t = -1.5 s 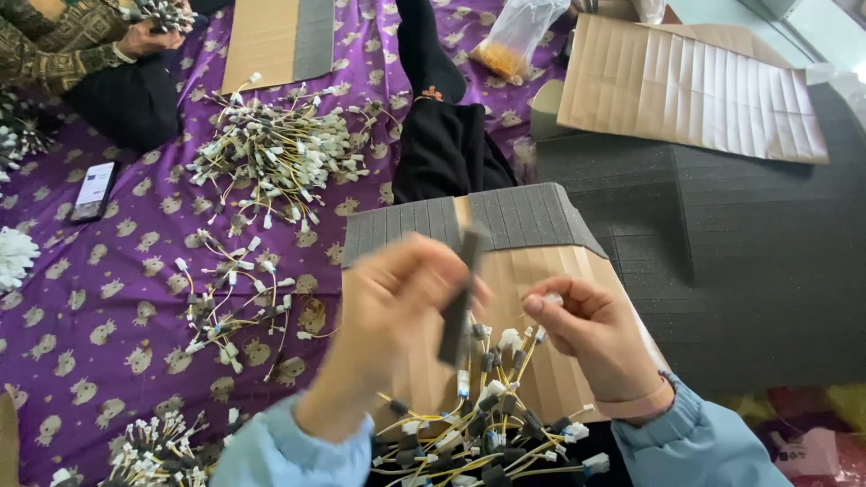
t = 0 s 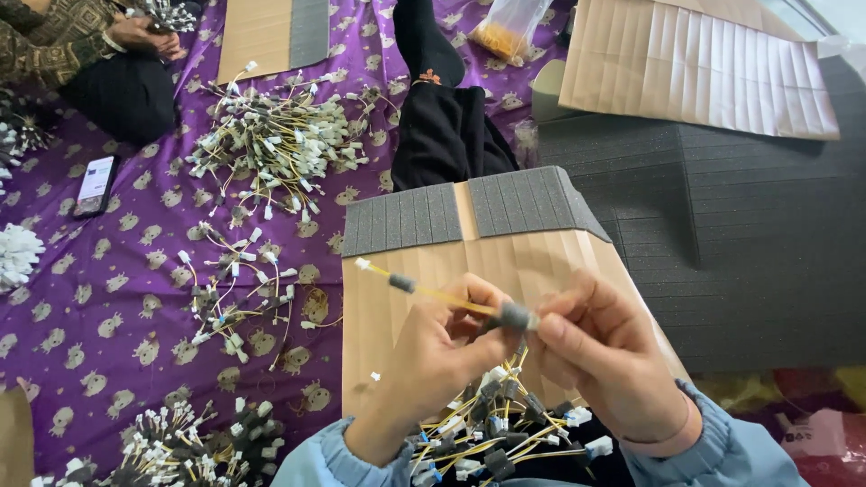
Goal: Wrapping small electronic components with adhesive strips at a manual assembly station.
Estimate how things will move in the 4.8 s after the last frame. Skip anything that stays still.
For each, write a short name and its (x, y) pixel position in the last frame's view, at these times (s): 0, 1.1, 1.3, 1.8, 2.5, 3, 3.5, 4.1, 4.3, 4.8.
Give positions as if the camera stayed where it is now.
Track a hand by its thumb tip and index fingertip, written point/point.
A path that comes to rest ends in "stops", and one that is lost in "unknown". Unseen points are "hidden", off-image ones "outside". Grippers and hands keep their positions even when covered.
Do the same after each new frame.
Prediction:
yellow wire with white connectors: (453, 299) (499, 332) (493, 330) (488, 337) (486, 345) (492, 349) (503, 334) (548, 339) (567, 341) (577, 328)
gray foam strip: (514, 317) (504, 294) (520, 311) (517, 319) (516, 333) (517, 342) (535, 334) (563, 373) (570, 384) (579, 373)
yellow wire with white connectors: hidden hidden hidden hidden hidden hidden hidden (476, 338) (487, 349) (490, 327)
left hand: (512, 344)/(508, 322) (502, 311)/(508, 301) (525, 342)/(524, 302) (519, 363)/(535, 314) (519, 369)/(535, 339) (513, 368)/(534, 324) (485, 350)/(489, 337) (457, 364)/(460, 366) (468, 359)/(473, 350) (465, 316)/(473, 324)
right hand: (554, 326)/(553, 323) (542, 349)/(537, 323) (550, 333)/(548, 314) (550, 352)/(546, 320) (543, 362)/(543, 335) (544, 357)/(540, 335) (500, 374)/(519, 274) (503, 333)/(478, 330) (513, 350)/(513, 350) (527, 325)/(520, 329)

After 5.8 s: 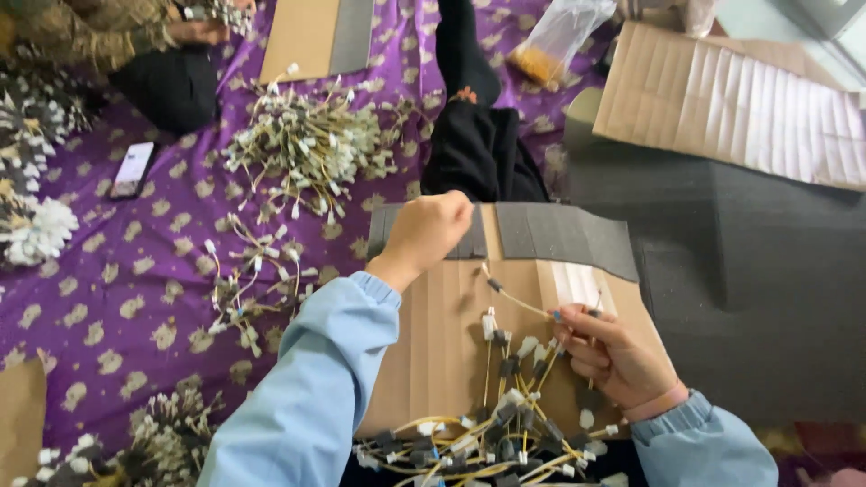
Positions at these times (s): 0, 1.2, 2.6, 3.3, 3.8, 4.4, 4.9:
yellow wire with white connectors: (593, 349) (587, 350) (627, 328) (633, 348) (632, 351) (647, 349) (604, 398)
gray foam strip: (589, 398) (584, 406) (588, 372) (592, 369) (592, 379) (591, 392) hidden
yellow wire with white connectors: (520, 300) (511, 324) (521, 261) (520, 269) (520, 271) (517, 281) (489, 289)
gray foam strip: (478, 231) (413, 139) (526, 348) (543, 358) (541, 359) (566, 323) (548, 300)
left hand: (463, 209)/(453, 221) (393, 136)/(396, 141) (529, 312)/(534, 332) (548, 323)/(547, 344) (548, 324)/(545, 345) (558, 357)/(554, 339) (554, 336)/(537, 310)
right hand: (571, 313)/(562, 322) (566, 328)/(550, 328) (591, 306)/(563, 283) (581, 329)/(586, 318) (575, 337)/(586, 320) (601, 330)/(599, 324) (576, 389)/(548, 362)

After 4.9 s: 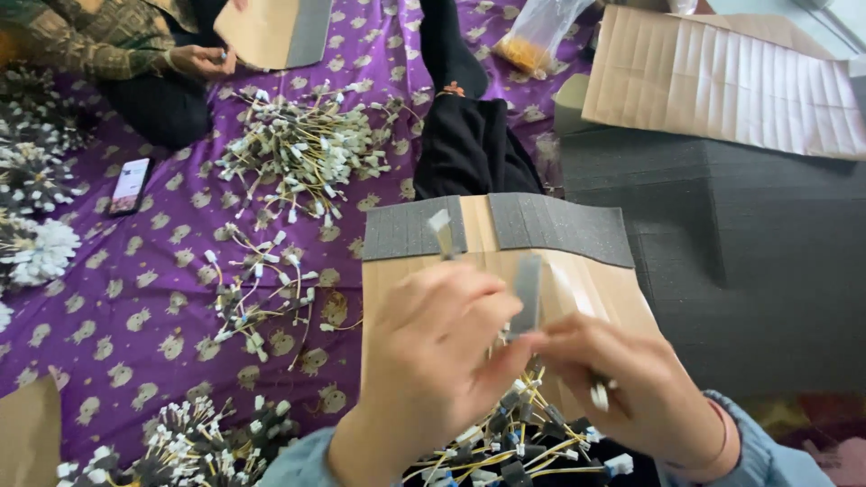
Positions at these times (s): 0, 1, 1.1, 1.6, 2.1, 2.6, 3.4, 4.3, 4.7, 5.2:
yellow wire with white connectors: (597, 388) (634, 349) (628, 352) (639, 356) (630, 356) (634, 365) (597, 350) (576, 358) (595, 341) (600, 336)
yellow wire with white connectors: (474, 287) (508, 332) (505, 328) (506, 341) (505, 349) (502, 355) (568, 316) (566, 350) (600, 336) (606, 331)
gray foam strip: (525, 295) (545, 318) (543, 319) (536, 325) (539, 340) (545, 348) hidden hidden (596, 382) (614, 375)
yellow wire with white connectors: hidden hidden hidden hidden hidden hidden hidden (517, 344) (481, 334) (490, 296)
yellow wire with white connectors: hidden hidden hidden hidden hidden hidden hidden (395, 310) (366, 285) (372, 285)
left hand: (538, 330)/(519, 305) (548, 354)/(552, 307) (541, 349)/(551, 309) (545, 366)/(552, 336) (539, 371)/(553, 337) (542, 381)/(550, 338) (539, 338)/(550, 291) (513, 398)/(508, 393) (453, 301)/(457, 310) (435, 279)/(445, 289)
right hand: (570, 381)/(538, 356) (573, 329)/(573, 309) (568, 352)/(575, 312) (567, 354)/(568, 331) (564, 353)/(563, 332) (569, 355)/(569, 339) (568, 313)/(538, 296) (546, 354)/(537, 346) (567, 301)/(532, 277) (561, 329)/(540, 323)

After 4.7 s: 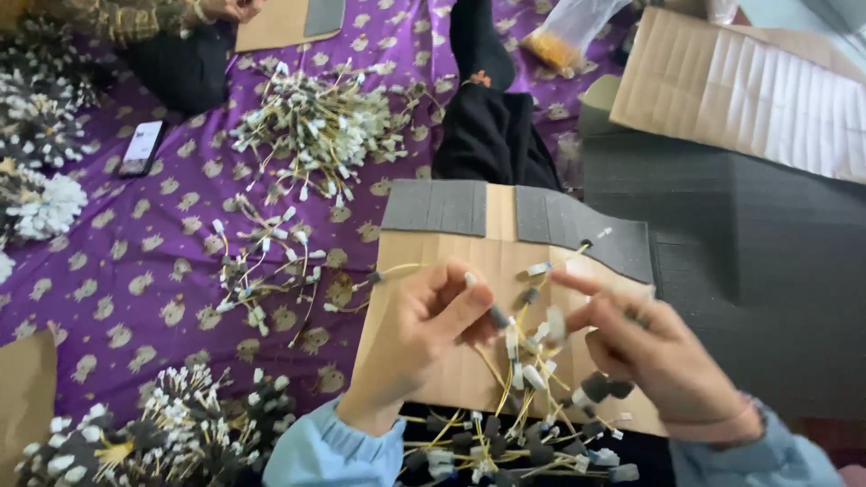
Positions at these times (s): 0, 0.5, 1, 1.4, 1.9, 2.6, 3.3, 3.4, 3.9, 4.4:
yellow wire with white connectors: (620, 345) (623, 340) (595, 331) (595, 336) (616, 338) (628, 331) (638, 338) (638, 338) (643, 338) (658, 351)
yellow wire with white connectors: (625, 341) (630, 337) (598, 328) (588, 330) (608, 334) (620, 319) (631, 324) (631, 324) (635, 325) (648, 333)
gray foam strip: (618, 387) (635, 381) hidden hidden hidden hidden hidden hidden hidden hidden
yellow wire with white connectors: (511, 329) (517, 291) (559, 250) (546, 256) (572, 240) (533, 257) (542, 259) (540, 259) (531, 267) (528, 277)
gray foam strip: (480, 210) (480, 210) (480, 210) (386, 128) (534, 277) (561, 315) (566, 322) (565, 323) (584, 294) (590, 289)
left hand: (486, 294)/(487, 303) (466, 270)/(474, 280) (484, 237)/(473, 231) (364, 139)/(370, 143) (495, 259)/(513, 278) (555, 299)/(545, 318) (561, 304)/(551, 325) (561, 306)/(551, 327) (570, 319)/(556, 322) (560, 325)/(545, 305)
right hand: (595, 303)/(558, 276) (584, 331)/(561, 322) (596, 280)/(571, 274) (596, 297)/(578, 283) (610, 305)/(593, 296) (598, 304)/(590, 290) (599, 311)/(599, 299) (596, 313)/(599, 301) (608, 316)/(600, 298) (601, 336)/(599, 309)

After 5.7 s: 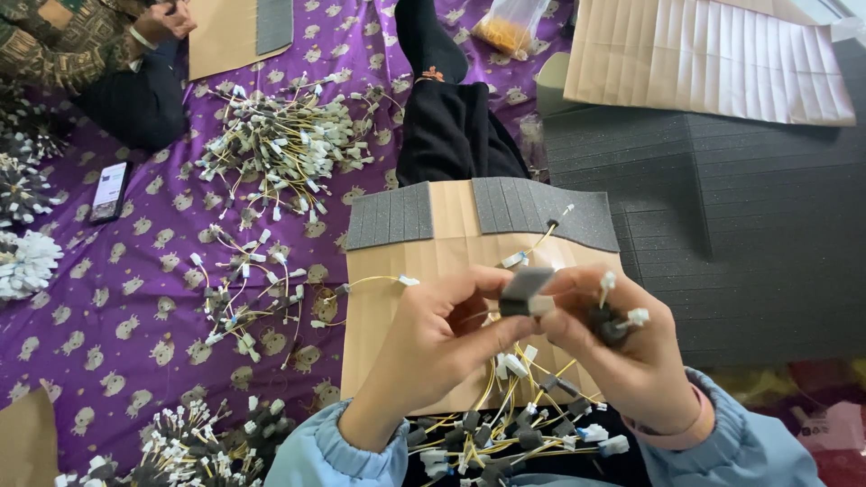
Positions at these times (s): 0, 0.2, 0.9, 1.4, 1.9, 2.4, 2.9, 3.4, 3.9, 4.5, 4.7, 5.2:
yellow wire with white connectors: (610, 329) (611, 335) (604, 327) (606, 334) (610, 343) (618, 342) (632, 323) (585, 331) (612, 308) (580, 311) stops
yellow wire with white connectors: (599, 315) (597, 320) (592, 315) (590, 321) (591, 331) (598, 327) (619, 311) (578, 324) (607, 302) (573, 308) (571, 309) (568, 301)
yellow wire with white connectors: (490, 310) (484, 316) (483, 326) (496, 325) (487, 334) (482, 338) (509, 316) (555, 286) (619, 294) (586, 304) stops
gray foam strip: (522, 291) (516, 290) (512, 309) (511, 313) (513, 327) (518, 327) (542, 306) (576, 368) (599, 357) hidden hidden hidden
yellow wire with white connectors: (541, 238) (541, 238) (541, 238) (541, 238) (541, 238) (541, 238) (541, 238) (541, 238) (553, 216) (550, 238) (541, 244) (545, 217)
gray foam strip: (425, 211) (425, 211) (425, 211) (425, 211) (425, 211) (425, 211) (425, 211) (425, 211) (425, 211) (418, 206) (321, 135) (488, 262)
left hand: (530, 338)/(533, 289) (521, 337)/(525, 301) (527, 346)/(534, 307) (520, 322)/(536, 307) (519, 360)/(536, 330) (525, 359)/(534, 312) (486, 346)/(486, 324) (519, 303)/(519, 273) (517, 283)/(516, 278) (419, 230)/(419, 237) (288, 168)/(304, 170) (481, 305)/(487, 308)
right hand: (550, 328)/(545, 296) (541, 341)/(540, 304) (546, 328)/(548, 308) (544, 344)/(547, 311) (544, 354)/(543, 327) (551, 342)/(548, 313) (577, 313)/(572, 297) (548, 302)/(541, 253) (587, 265)/(558, 261) (553, 261)/(530, 257) (549, 265)/(532, 274) (568, 258)/(548, 272)

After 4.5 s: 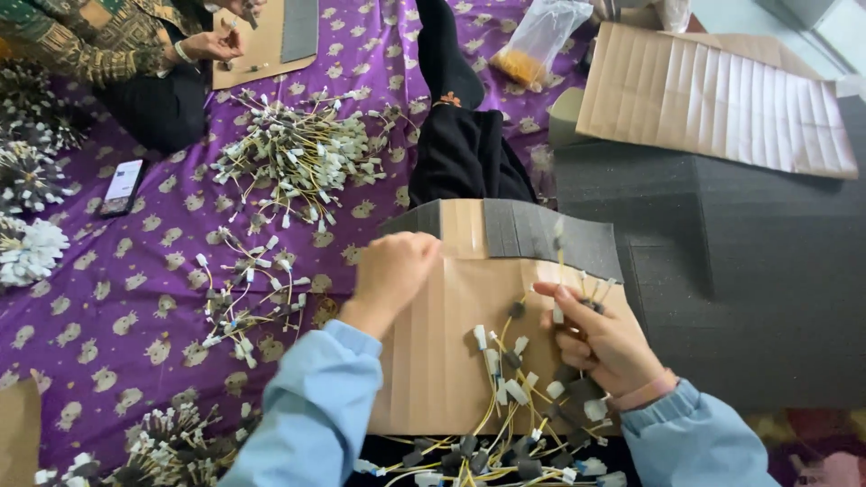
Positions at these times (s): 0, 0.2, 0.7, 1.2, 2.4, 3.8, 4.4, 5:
yellow wire with white connectors: (586, 338) (583, 339) (586, 333) (574, 349) (599, 340) (607, 349) (609, 339) (624, 343)
yellow wire with white connectors: (579, 334) (577, 335) (579, 327) (569, 343) (596, 319) (590, 335) (599, 322) (606, 329)
yellow wire with white connectors: (593, 331) (589, 332) (594, 333) (581, 343) (608, 337) (614, 349) (616, 342) (632, 342)
yellow wire with white connectors: (560, 264) (552, 269) (561, 244) (493, 273) (504, 283) (493, 330) (508, 318) (502, 329)
gray foam strip: (434, 223) (349, 148) (509, 283) (505, 333) (516, 336) (518, 284) (540, 299) (534, 309)
left hand: (433, 246)/(432, 253) (314, 177)/(329, 180) (496, 324)/(502, 327) (510, 309)/(521, 309) (532, 308)/(531, 315) (511, 284)/(515, 289) (547, 358)/(539, 273) (530, 347)/(543, 314)
right hand: (563, 287)/(539, 281) (558, 290)/(541, 298) (581, 284)/(561, 297) (547, 313)/(530, 334) (553, 326)/(558, 307) (543, 351)/(542, 322) (555, 328)/(554, 306) (556, 343)/(557, 313)

